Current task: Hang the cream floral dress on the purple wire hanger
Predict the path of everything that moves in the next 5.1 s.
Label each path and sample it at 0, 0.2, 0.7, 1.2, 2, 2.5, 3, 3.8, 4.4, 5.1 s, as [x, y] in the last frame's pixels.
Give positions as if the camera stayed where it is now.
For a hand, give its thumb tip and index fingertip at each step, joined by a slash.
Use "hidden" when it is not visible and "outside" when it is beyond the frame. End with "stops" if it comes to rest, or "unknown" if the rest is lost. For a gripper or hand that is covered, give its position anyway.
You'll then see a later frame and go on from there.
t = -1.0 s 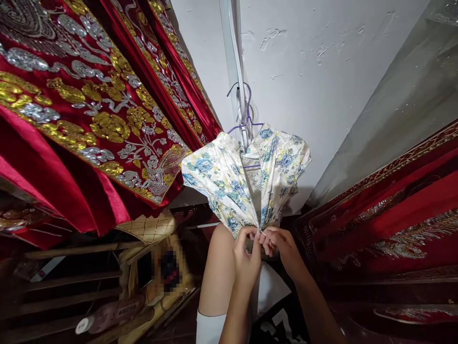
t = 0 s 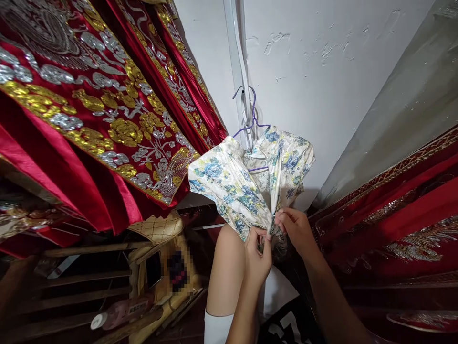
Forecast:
cream floral dress: [252, 185] [251, 189] [249, 190] [264, 187] [252, 189] [272, 221] [304, 231] [251, 213] [258, 205] [252, 203]
purple wire hanger: [252, 130] [252, 130] [252, 130] [252, 130] [252, 130] [252, 130] [252, 130] [252, 130] [252, 130] [271, 143]
left hand: [266, 235]/[267, 240] [264, 234]/[264, 240] [259, 231]/[257, 239] [258, 148]/[260, 148] [189, 182]/[187, 183] [231, 213]/[235, 223] [340, 276]/[359, 270] [222, 227]/[213, 234] [199, 183]/[209, 182] [198, 146]/[209, 140]
right hand: [276, 214]/[278, 226] [275, 185]/[283, 195] [266, 137]/[272, 145] [266, 157]/[269, 165] [263, 206]/[272, 215] [278, 254]/[283, 264] unknown

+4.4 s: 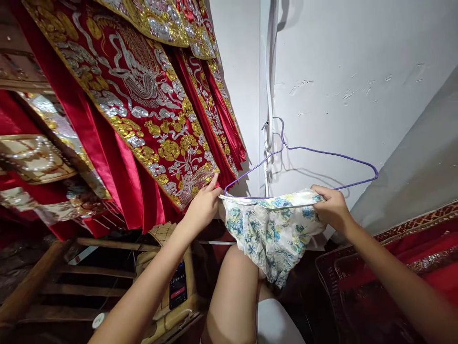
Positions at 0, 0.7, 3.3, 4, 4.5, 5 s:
cream floral dress: [272, 229] [266, 227] [253, 262] [278, 235] [262, 217] [261, 217]
purple wire hanger: [290, 169] [287, 172] hidden hidden [272, 169] [272, 169]
left hand: [217, 198]/[226, 198] [223, 165]/[232, 161] unknown
right hand: [315, 204]/[318, 204] [295, 213]/[299, 215] outside/[238, 296] [285, 267]/[280, 263] [284, 243]/[281, 259] [273, 257]/[285, 274]

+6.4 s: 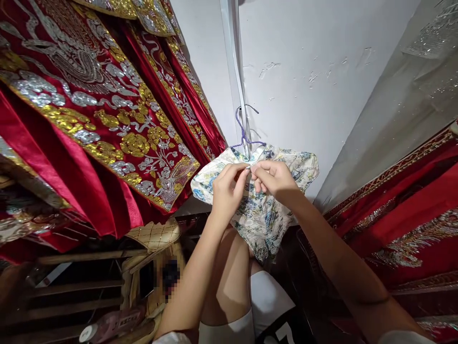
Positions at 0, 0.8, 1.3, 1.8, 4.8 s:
cream floral dress: [259, 203] [255, 211] [282, 249] [282, 246] [237, 256]
purple wire hanger: [245, 145] [245, 145] [245, 145] [245, 145] [197, 209]
left hand: [249, 174]/[251, 169] [212, 223]/[213, 224] [270, 250]/[278, 235] [253, 253]/[239, 259] [211, 188]/[217, 193]
right hand: [249, 168]/[252, 181] [273, 254]/[281, 270] [274, 212]/[272, 228] [282, 239]/[288, 244] [278, 253]/[258, 261]

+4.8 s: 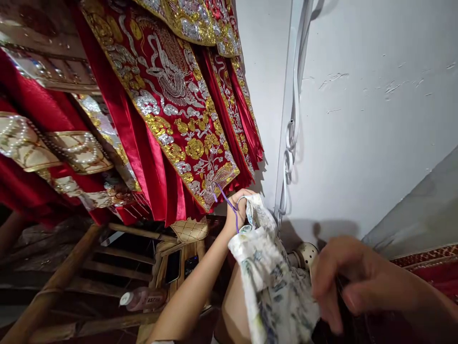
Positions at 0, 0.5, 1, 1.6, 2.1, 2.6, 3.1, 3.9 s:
cream floral dress: [268, 277] [250, 280] [242, 242] [277, 207] [288, 212] [287, 218] [299, 212] [304, 214]
purple wire hanger: [235, 215] [269, 228] [250, 200] [298, 157] [304, 161] stops
left hand: [249, 196]/[254, 202] [290, 210]/[287, 212] [282, 260]/[277, 246] [281, 258]/[274, 241] [287, 271]/[280, 251] [272, 262]/[254, 244] [319, 289]/[319, 277] [299, 284]/[297, 289]
right hand: [346, 306]/[306, 300] [319, 245]/[308, 215] [298, 222]/[288, 195] [326, 197]/[330, 161] [294, 253]/[299, 264] [311, 260]/[317, 284] [315, 266]/[318, 285] [301, 187]/[303, 199]

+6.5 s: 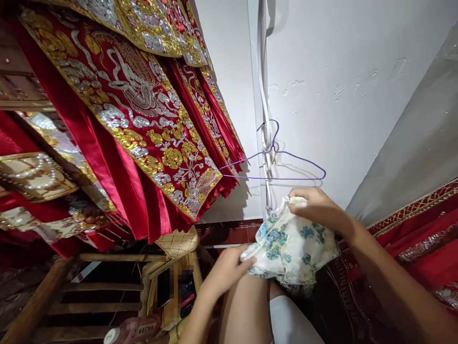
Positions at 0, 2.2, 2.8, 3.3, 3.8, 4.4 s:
cream floral dress: [293, 247] [292, 211] [304, 250] [278, 205] [260, 218] [262, 217]
purple wire hanger: [272, 163] [276, 159] hidden [293, 158] [274, 156] [274, 156]
left hand: [264, 263]/[260, 267] [225, 185]/[224, 187] unknown
right hand: [290, 214]/[292, 218] [360, 167]/[344, 167] [281, 310]/[266, 286] [279, 296]/[264, 272] [292, 242]/[288, 260] [281, 239]/[290, 254]

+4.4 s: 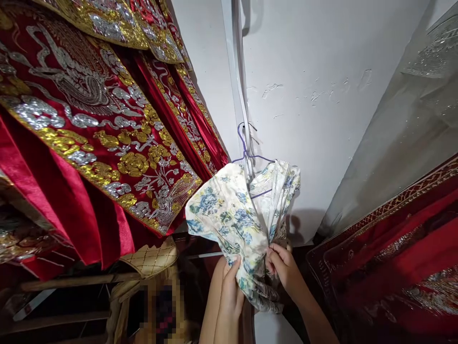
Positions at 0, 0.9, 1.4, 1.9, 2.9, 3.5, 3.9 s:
cream floral dress: [245, 225] [251, 216] [260, 219] [252, 208] [276, 266] [277, 257] [263, 242]
left hand: [239, 253]/[239, 248] [269, 262]/[267, 272] [244, 184]/[248, 182] [185, 211]/[183, 214] [257, 231]/[265, 221] [252, 249]/[254, 229] [223, 233]/[215, 245]
right hand: [263, 248]/[272, 265] [248, 181]/[251, 194] [246, 183]/[248, 194] [255, 233]/[264, 246] unknown

